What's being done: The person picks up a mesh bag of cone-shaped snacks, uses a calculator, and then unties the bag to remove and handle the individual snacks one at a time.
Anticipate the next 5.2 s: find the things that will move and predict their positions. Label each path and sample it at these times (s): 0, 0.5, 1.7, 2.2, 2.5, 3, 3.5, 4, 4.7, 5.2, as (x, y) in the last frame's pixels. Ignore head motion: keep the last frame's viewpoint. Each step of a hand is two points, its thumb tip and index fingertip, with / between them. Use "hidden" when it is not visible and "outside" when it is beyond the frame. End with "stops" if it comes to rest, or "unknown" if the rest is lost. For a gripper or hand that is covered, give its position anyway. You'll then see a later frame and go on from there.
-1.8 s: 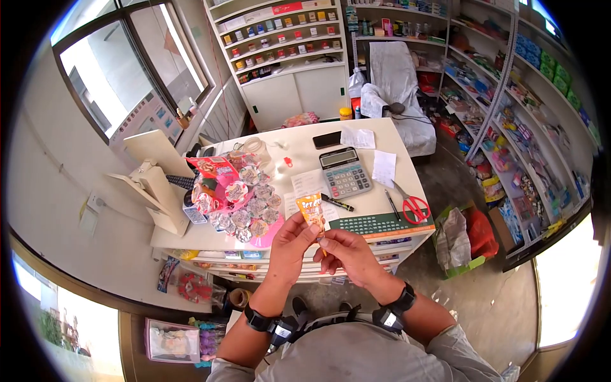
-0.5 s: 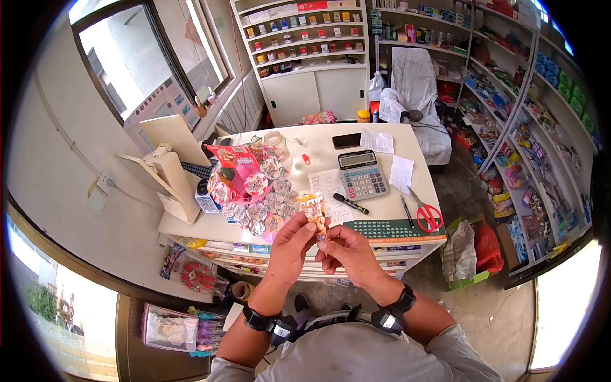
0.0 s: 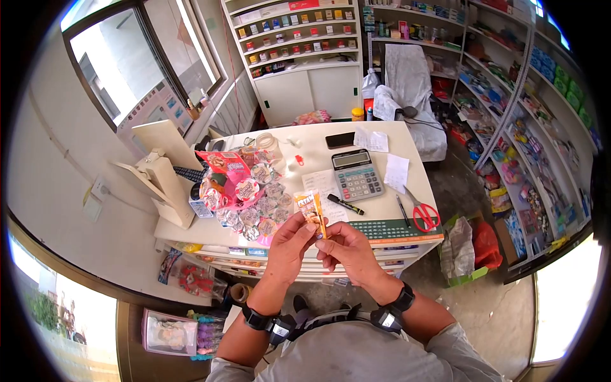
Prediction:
orange cone snack: (311, 210) (321, 205) (321, 205) (287, 212) (183, 193) (224, 195) (227, 201) stops
red cone snack: (214, 198) (214, 198) (214, 198) (214, 198) (214, 198) (214, 198) (214, 198) (206, 199) (235, 227) (327, 222)
left hand: (309, 224)/(316, 211) (315, 217)/(321, 206) (313, 198)/(321, 194) (284, 216)/(269, 182) (183, 193)/(162, 173) (232, 202)/(218, 176) (214, 211)/(207, 180) (216, 209)/(206, 184) (216, 229)/(210, 199) (315, 207)/(319, 193)
right hand: (319, 242)/(321, 238) (327, 235)/(334, 230) (331, 231)/(341, 222) (325, 237)/(328, 226) (324, 237)/(324, 229) (335, 237)/(334, 232) (336, 238)/(334, 234) (279, 230)/(266, 206) (269, 218)/(258, 225) (338, 234)/(326, 242)

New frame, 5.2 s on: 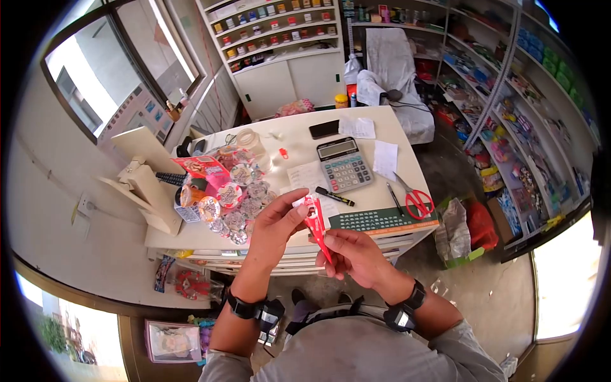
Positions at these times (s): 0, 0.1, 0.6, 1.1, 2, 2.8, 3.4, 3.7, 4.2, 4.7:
red cone snack: (315, 222) (319, 218) (313, 217) (314, 215) (317, 209) (315, 215) (307, 216) (306, 213) (306, 210) (152, 238)
left hand: (301, 207)/(305, 192) (306, 204)/(311, 189) (300, 201)/(306, 188) (297, 199)/(306, 186) (294, 202)/(304, 189) (293, 202)/(308, 188) (282, 197)/(302, 185) (282, 193)/(300, 185) (286, 197)/(298, 189) (138, 250)/(124, 227)
right hand: (328, 235)/(316, 244) (333, 233)/(321, 241) (325, 232)/(317, 241) (325, 232)/(318, 236) (322, 239)/(333, 226) (322, 243)/(336, 227) (318, 247)/(328, 229) (317, 246)/(329, 229) (323, 241)/(333, 228) (314, 244)/(316, 233)

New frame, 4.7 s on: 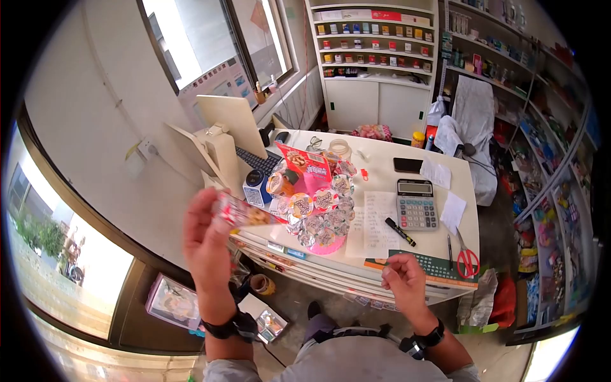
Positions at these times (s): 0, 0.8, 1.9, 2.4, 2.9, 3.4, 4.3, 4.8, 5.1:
red cone snack: (243, 214) (263, 186) (275, 179) hidden hidden hidden hidden hidden hidden
red cone snack: (326, 199) (326, 199) (326, 199) (326, 199) (304, 181) (306, 183) (299, 173) (325, 195) (327, 197)
left hand: (225, 221)/(214, 191) (269, 196)/(259, 175) (302, 218)/(300, 199) (321, 219)/(312, 192) (320, 187)/(308, 159) (322, 190)/(309, 162) (314, 182)/(301, 159) (333, 209)/(330, 183) (343, 201)/(335, 179)
right hand: (384, 271)/(389, 262) (381, 277)/(381, 274) (380, 277)/(380, 277) (385, 279)/(385, 280) (396, 283)/(395, 283) (391, 282)/(390, 283) (395, 279)/(395, 281) (394, 281)/(393, 282) (391, 282)/(391, 283)

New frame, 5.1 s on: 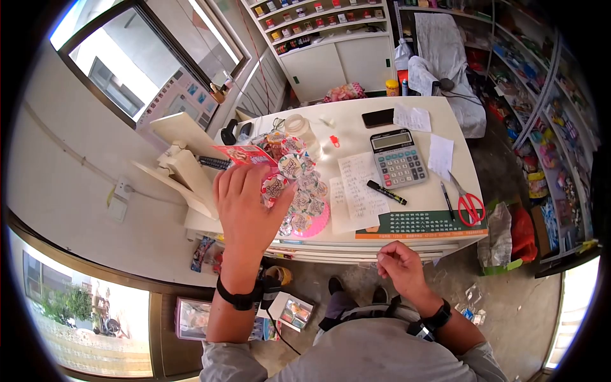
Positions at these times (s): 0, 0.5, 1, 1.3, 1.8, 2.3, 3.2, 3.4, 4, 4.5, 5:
green cone snack: (290, 166) (289, 164) (368, 219) (375, 224) (377, 222) (370, 227) (359, 235) (358, 237) (354, 241) (361, 236) (357, 236)
left hand: (287, 188)/(268, 169) (300, 171)/(281, 148) (361, 216)/(358, 199) (365, 211)/(371, 201) (363, 209)/(372, 197) (357, 211)/(366, 201) (348, 218)/(362, 202) (345, 221)/(362, 202) (332, 218)/(359, 202) stops
right hand: (380, 257)/(380, 257) (385, 259)/(384, 259) (411, 235)/(391, 237) (396, 249)/(385, 244) (391, 251)/(385, 242) (386, 255)/(383, 245) (373, 266)/(370, 255) (370, 269)/(370, 258) (364, 275)/(369, 259) (371, 271)/(370, 259) (368, 271)/(366, 260)

